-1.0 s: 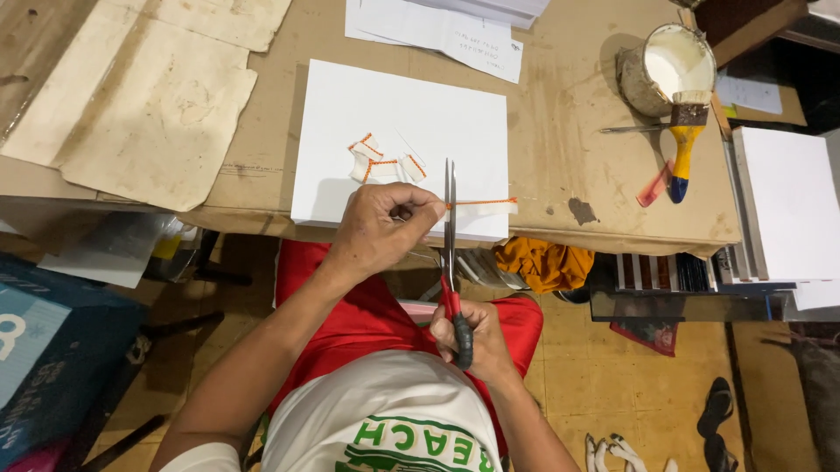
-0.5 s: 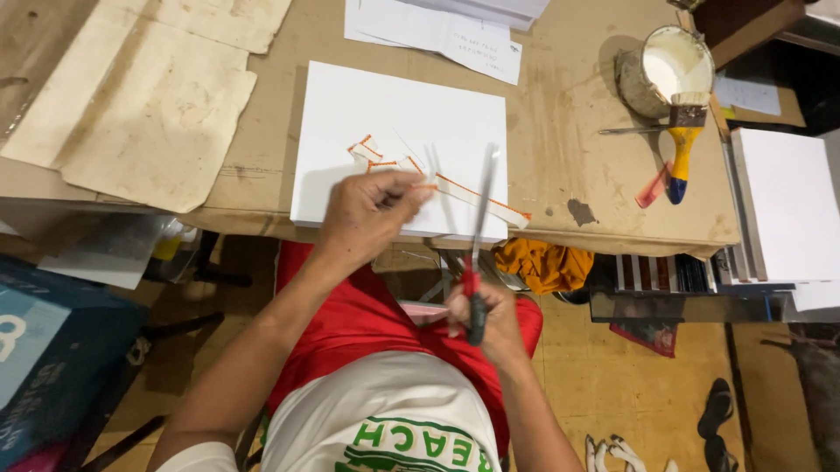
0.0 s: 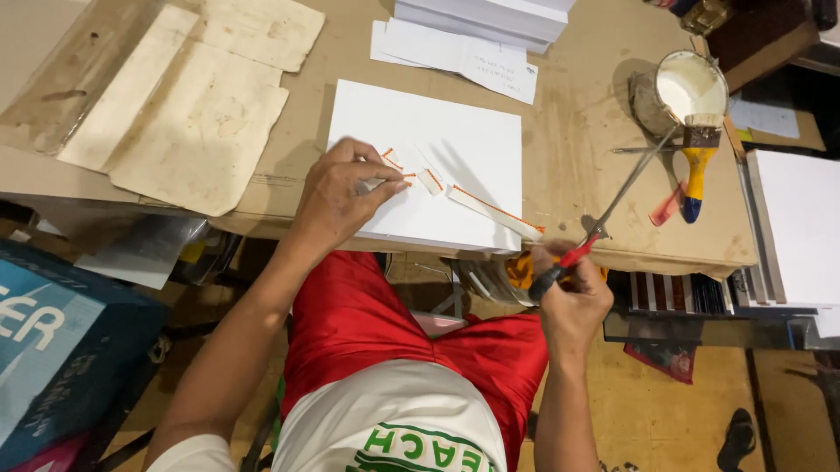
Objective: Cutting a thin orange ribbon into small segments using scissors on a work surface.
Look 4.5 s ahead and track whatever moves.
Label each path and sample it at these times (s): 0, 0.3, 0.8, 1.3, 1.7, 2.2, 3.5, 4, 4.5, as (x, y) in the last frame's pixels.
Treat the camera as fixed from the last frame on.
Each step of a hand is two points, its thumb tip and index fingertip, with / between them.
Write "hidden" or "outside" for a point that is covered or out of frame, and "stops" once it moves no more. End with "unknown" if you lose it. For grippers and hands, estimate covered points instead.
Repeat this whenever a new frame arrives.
red and black handled scissors: (602, 226) (591, 211) (613, 217) (628, 240) (622, 244) (529, 219) (558, 225) (555, 226) (550, 226)
long orange-edged ribbon strip: (496, 214) (488, 213) (495, 218) (498, 231) (504, 233) (486, 257) stops
small orange-edged ribbon segment: (406, 178) (389, 170) (415, 187) (463, 234) (473, 235) (472, 252) stops
left hand: (395, 182)/(400, 178) (384, 163)/(391, 160) (408, 191)/(414, 183) (458, 228)/(461, 228) (469, 232)/(472, 225) (465, 244)/(473, 240) (471, 257)/(482, 241) (468, 257)/(478, 241) (466, 256)/(474, 239)
right hand: (529, 247)/(549, 239) (528, 228)/(549, 221) (542, 231)/(558, 228) (544, 243)/(560, 238) (554, 248)/(570, 235) (479, 257)/(492, 243) (484, 260)/(501, 249) (481, 262)/(499, 252) (475, 266)/(493, 249)

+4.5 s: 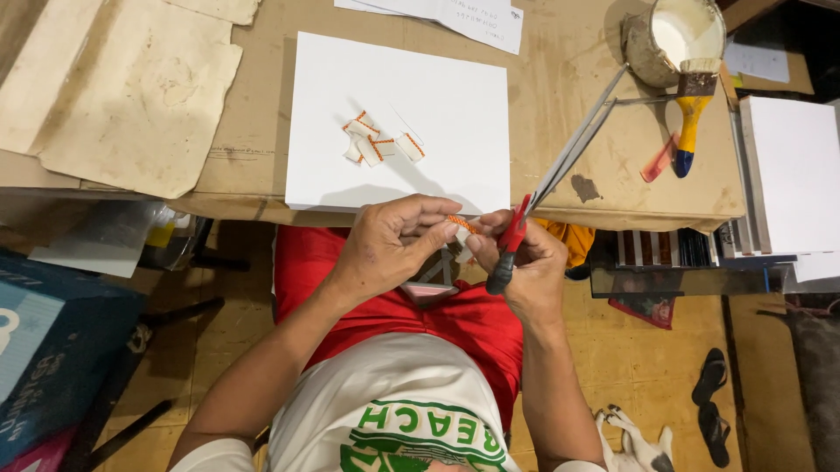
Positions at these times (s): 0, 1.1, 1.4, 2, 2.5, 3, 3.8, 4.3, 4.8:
red and black handled scissors: (541, 191) (540, 203) (631, 89) (467, 245) (461, 239) (456, 246) (461, 243) (480, 235) (593, 148)
long orange-edged ribbon strip: (470, 235) (473, 236) (508, 135) (493, 164) (490, 174) (492, 173) (448, 146) stops
left hand: (452, 229)/(460, 209) (453, 218)/(457, 218) (462, 137)/(465, 141) (460, 163)/(459, 171) (456, 173)/(459, 176) (454, 175)/(457, 179) (450, 183)/(456, 185) (444, 175)/(449, 176) (351, 145)/(354, 148)
right hand: (462, 238)/(481, 219) (483, 235)/(494, 225) (556, 148)/(569, 149) (457, 307)/(445, 306) (439, 292)/(440, 302) (431, 298)/(439, 305) (445, 291)/(436, 303) (455, 282)/(461, 282) (618, 192)/(623, 191)

